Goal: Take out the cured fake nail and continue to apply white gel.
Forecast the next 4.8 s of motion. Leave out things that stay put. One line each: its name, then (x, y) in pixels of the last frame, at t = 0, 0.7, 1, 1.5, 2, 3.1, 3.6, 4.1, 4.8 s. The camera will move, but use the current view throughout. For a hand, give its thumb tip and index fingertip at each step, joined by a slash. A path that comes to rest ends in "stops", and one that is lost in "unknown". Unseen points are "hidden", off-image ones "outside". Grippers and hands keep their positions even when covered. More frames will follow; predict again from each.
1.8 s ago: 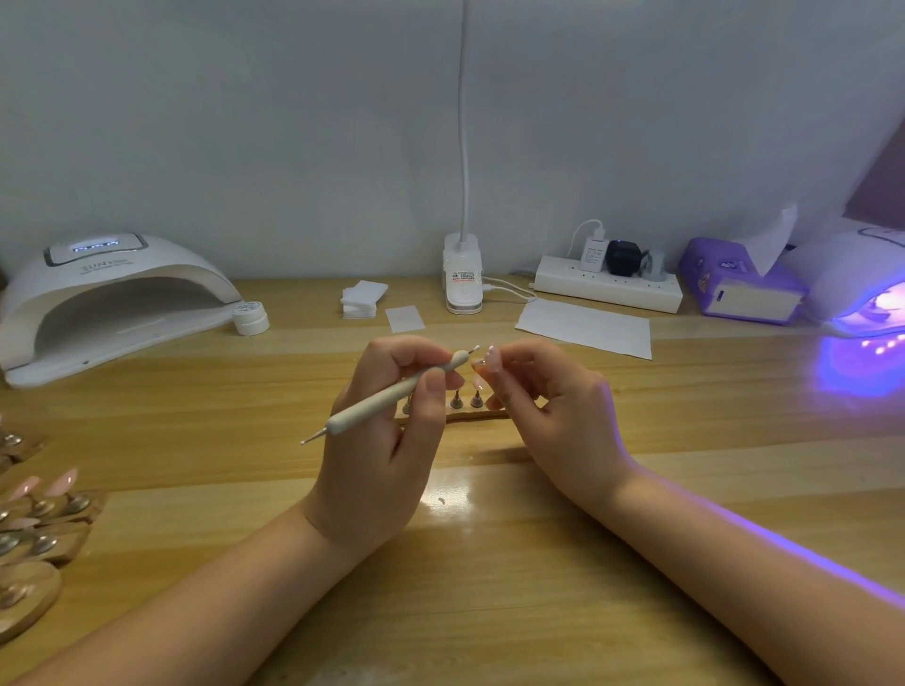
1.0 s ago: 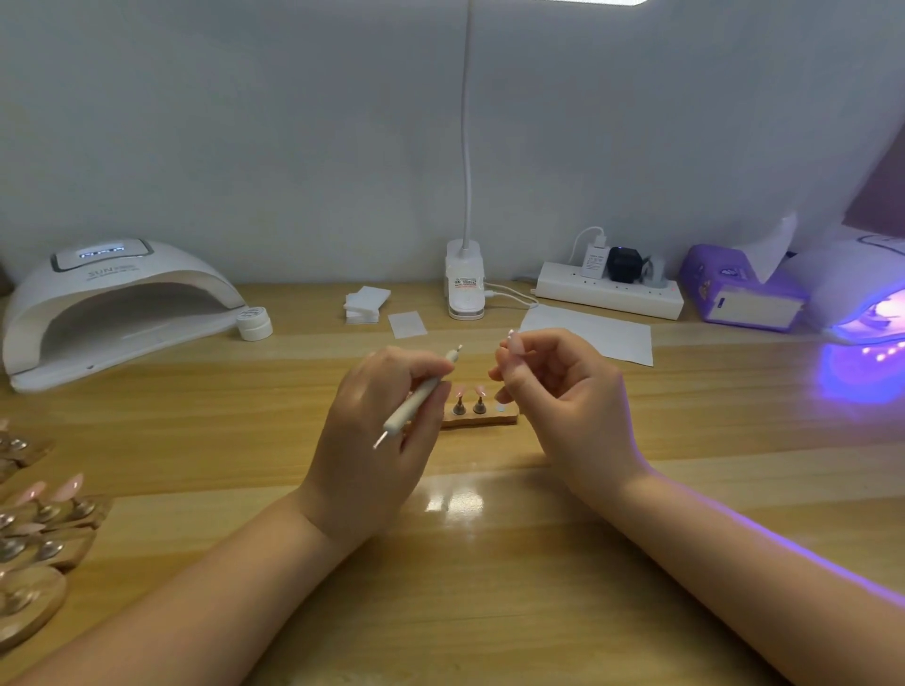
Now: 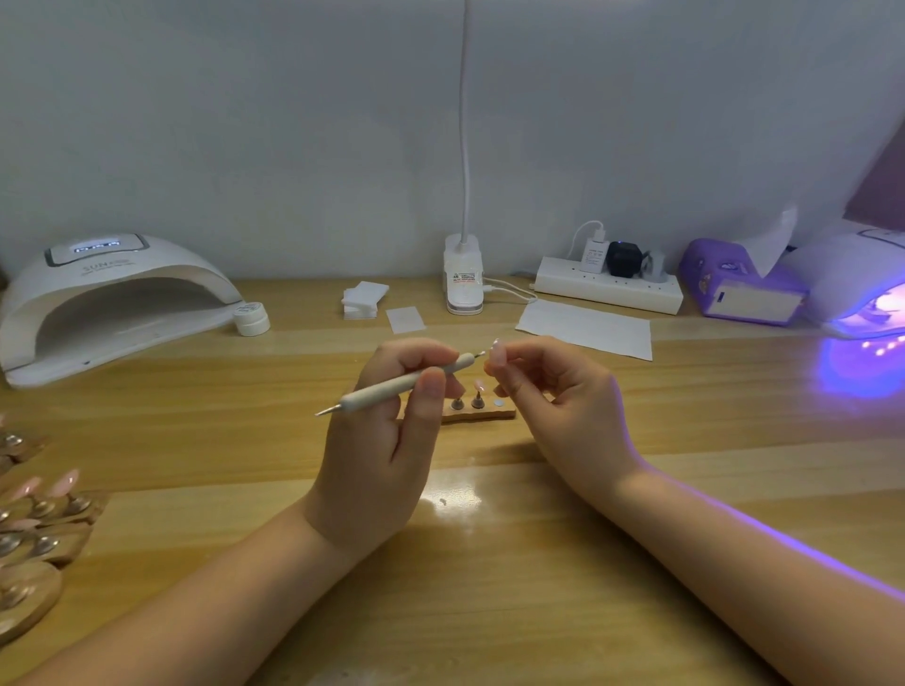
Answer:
white dotting tool: (400, 385) (407, 387) (406, 387) (387, 369) (383, 372) (360, 364) (363, 365) (385, 376) (396, 379)
pink fake nail on metal stand: (496, 351) (491, 355) (490, 355) (494, 351) (510, 344) (496, 385) (498, 385) (510, 376) (510, 376)
left hand: (434, 364)/(455, 348) (441, 368)/(458, 353) (441, 370)/(458, 354) (423, 345)/(442, 328) (416, 354)/(424, 332) (384, 347)/(395, 330) (391, 353)/(405, 341) (407, 365)/(423, 351) (421, 366)/(438, 351)
right hand: (498, 365)/(489, 356) (493, 370)/(484, 355) (493, 370)/(484, 357) (495, 365)/(486, 355) (500, 356)/(494, 346) (494, 386)/(492, 385) (496, 389)/(492, 392) (484, 396)/(495, 407) (491, 383)/(489, 387)

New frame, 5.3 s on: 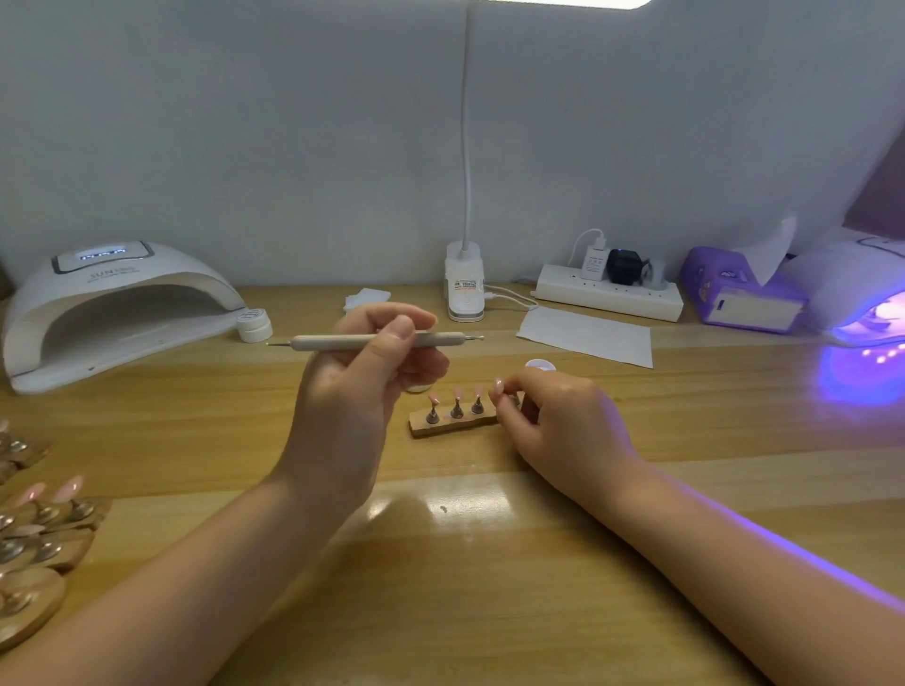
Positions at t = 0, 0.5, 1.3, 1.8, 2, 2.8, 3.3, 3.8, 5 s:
white dotting tool: (376, 341) (374, 358) (399, 394) (400, 395) (396, 389) (401, 398) (397, 400) (400, 404) (374, 395)
pink fake nail on metal stand: (499, 389) (492, 386) (481, 385) (481, 387) (480, 384) (483, 383) (483, 383) (487, 380) (492, 376)
left hand: (405, 327)/(435, 327) (411, 350)/(437, 347) (451, 369)/(453, 377) (455, 370)/(457, 378) (450, 364)/(453, 370) (454, 374)/(459, 377) (452, 371)/(458, 374) (452, 376)/(461, 378) (425, 357)/(436, 352)
right hand: (496, 390)/(496, 394) (489, 391)/(489, 397) (487, 390)/(478, 383) (485, 392)/(477, 383) (485, 392)/(477, 383) (485, 391)/(478, 380) (488, 390)/(478, 381) (489, 388)/(480, 377) (491, 384)/(485, 373)

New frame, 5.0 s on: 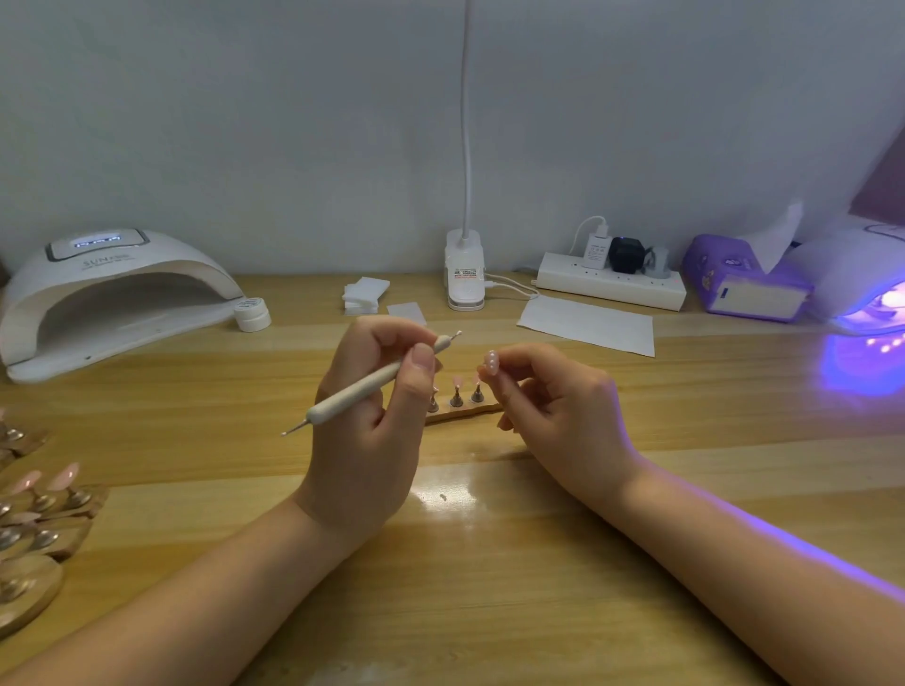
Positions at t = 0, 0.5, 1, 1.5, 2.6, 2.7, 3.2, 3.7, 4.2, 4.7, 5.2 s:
white dotting tool: (372, 382) (369, 381) (386, 395) (382, 394) (404, 363) (406, 364) (410, 362) (401, 355) (400, 354) (375, 325) (374, 332)
pink fake nail on metal stand: (492, 362) (498, 360) (496, 381) stops
small open white gel jar: (541, 356) (541, 356) (541, 356) (541, 356) (490, 360) (489, 362) (483, 364) (479, 365) (478, 365) (476, 359) (478, 357)
left hand: (424, 343)/(435, 338) (421, 346)/(425, 340) (433, 366)/(434, 363) (430, 368)/(431, 361) (451, 350)/(457, 345) (451, 350)/(457, 349) (454, 356)/(460, 352) (448, 347)/(454, 344) (448, 345)/(454, 346) (406, 303)/(422, 325) (402, 303)/(424, 335)
right hand: (491, 372)/(485, 361) (494, 368)/(490, 370) (488, 379)/(490, 381) (543, 385)/(572, 319) (482, 391)/(504, 322) (479, 392)/(502, 325) (475, 395)/(501, 328) (474, 396)/(497, 331) (474, 398)/(496, 335) (470, 388)/(500, 308) (469, 386)/(503, 315)

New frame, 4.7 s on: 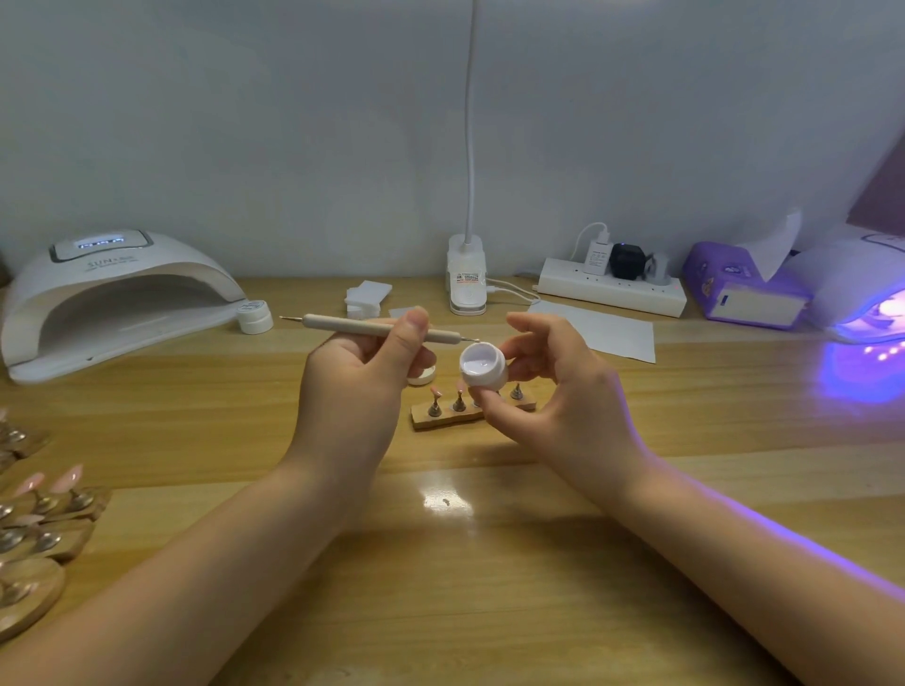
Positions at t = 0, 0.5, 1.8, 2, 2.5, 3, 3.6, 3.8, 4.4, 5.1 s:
white dotting tool: (380, 330) (380, 337) (363, 353) (359, 353) (363, 356) (366, 357) (405, 377) (407, 381) (409, 381) (399, 376)
pink fake nail on metal stand: (497, 389) (497, 389) (497, 389) (497, 389) (499, 387) (491, 394) (489, 377) stops
small open white gel jar: (482, 365) (484, 363) (550, 370) (551, 361) stops
left hand: (412, 308)/(427, 330) (408, 308)/(428, 340) (391, 330)/(411, 355) (385, 333)/(406, 352) (391, 335)/(410, 356) (393, 338)/(412, 358) (457, 362)/(463, 362) (457, 366)/(466, 363) (458, 369)/(464, 369) (450, 360)/(457, 359)
right hand: (473, 393)/(504, 314) (472, 391)/(507, 320) (540, 378)/(565, 336) (543, 352)/(555, 353) (498, 383)/(501, 390) (496, 393)/(487, 396) (487, 388)/(480, 378) (491, 385)/(481, 374) stops

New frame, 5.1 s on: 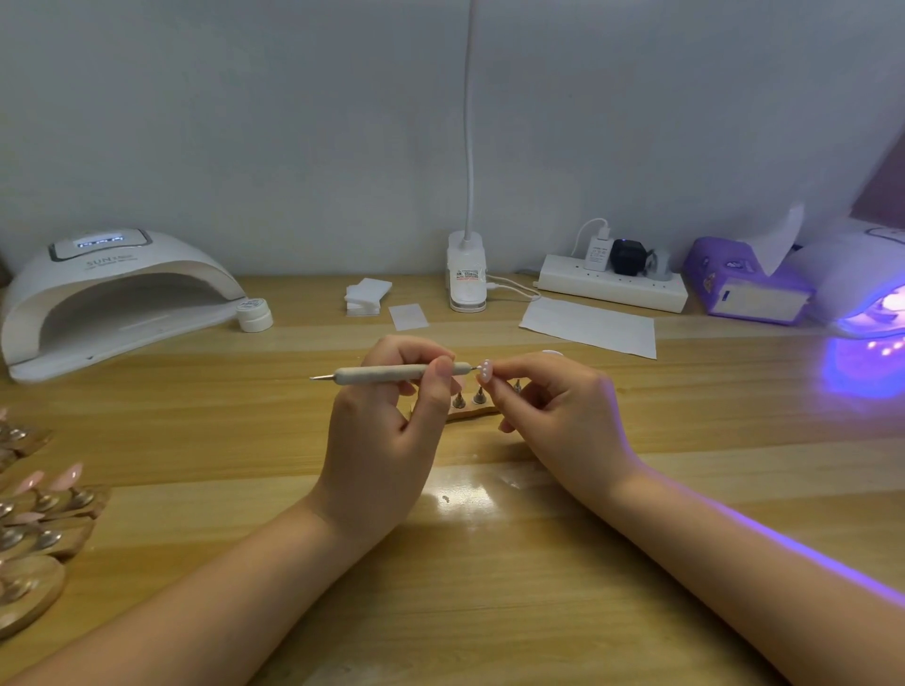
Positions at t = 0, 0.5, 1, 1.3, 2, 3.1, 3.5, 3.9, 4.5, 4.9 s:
white dotting tool: (397, 372) (402, 373) (406, 377) (402, 380) (402, 405) (388, 385) (389, 383) stops
pink fake nail on metal stand: (486, 371) (484, 372) (485, 373) (484, 373) (487, 368) (497, 355) (501, 376) (497, 382) (500, 380) (503, 373)
left hand: (449, 356)/(455, 355) (450, 357)/(460, 355) (458, 364)/(464, 359) (455, 365)/(461, 357) (451, 382)/(466, 377) (427, 358)/(439, 345) (427, 360)/(439, 346) (429, 361)/(441, 347) (428, 362)/(440, 349) (421, 362)/(433, 354)
right hand: (490, 382)/(481, 367) (490, 382)/(477, 371) (490, 385)/(480, 370) (490, 381)/(477, 369) (491, 378)/(481, 368) (496, 366)/(490, 359) (497, 379)/(495, 390) (495, 381)/(489, 381) (500, 383)/(501, 396) (488, 390)/(492, 399)

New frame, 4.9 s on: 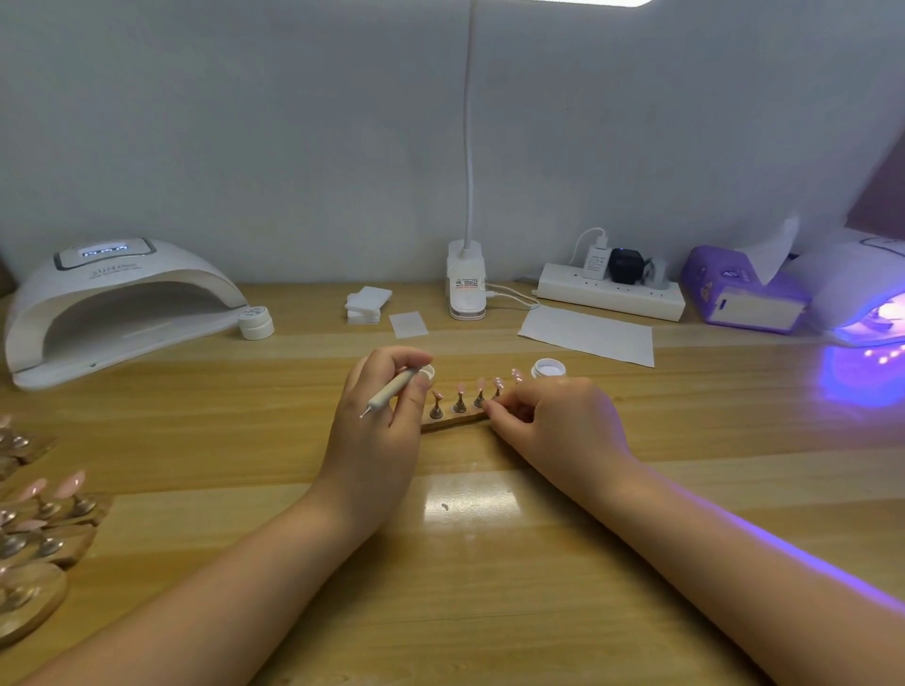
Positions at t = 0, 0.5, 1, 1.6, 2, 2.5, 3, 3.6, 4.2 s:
white dotting tool: (393, 388) (400, 393) (403, 395) (394, 388) (391, 390) (409, 388) (411, 389) (412, 389) (398, 388)
pink fake nail on metal stand: (479, 393) (484, 388) (484, 390) (494, 379) (490, 380) (482, 383) (481, 384) (480, 385) (486, 377)
left hand: (420, 371)/(433, 362) (425, 378)/(438, 369) (430, 381)/(443, 370) (430, 370)/(440, 365) (437, 373)/(446, 364) (455, 374)/(465, 368) (452, 376)/(460, 368) (452, 378)/(461, 372) (449, 369)/(456, 362)
right hand: (487, 398)/(491, 407) (485, 394)/(486, 403) (484, 384)/(478, 384) (490, 383)/(488, 390) (487, 384)/(484, 388) (487, 390)/(480, 385) (486, 391)/(479, 386) (486, 391)/(477, 382) (491, 389)/(480, 377)

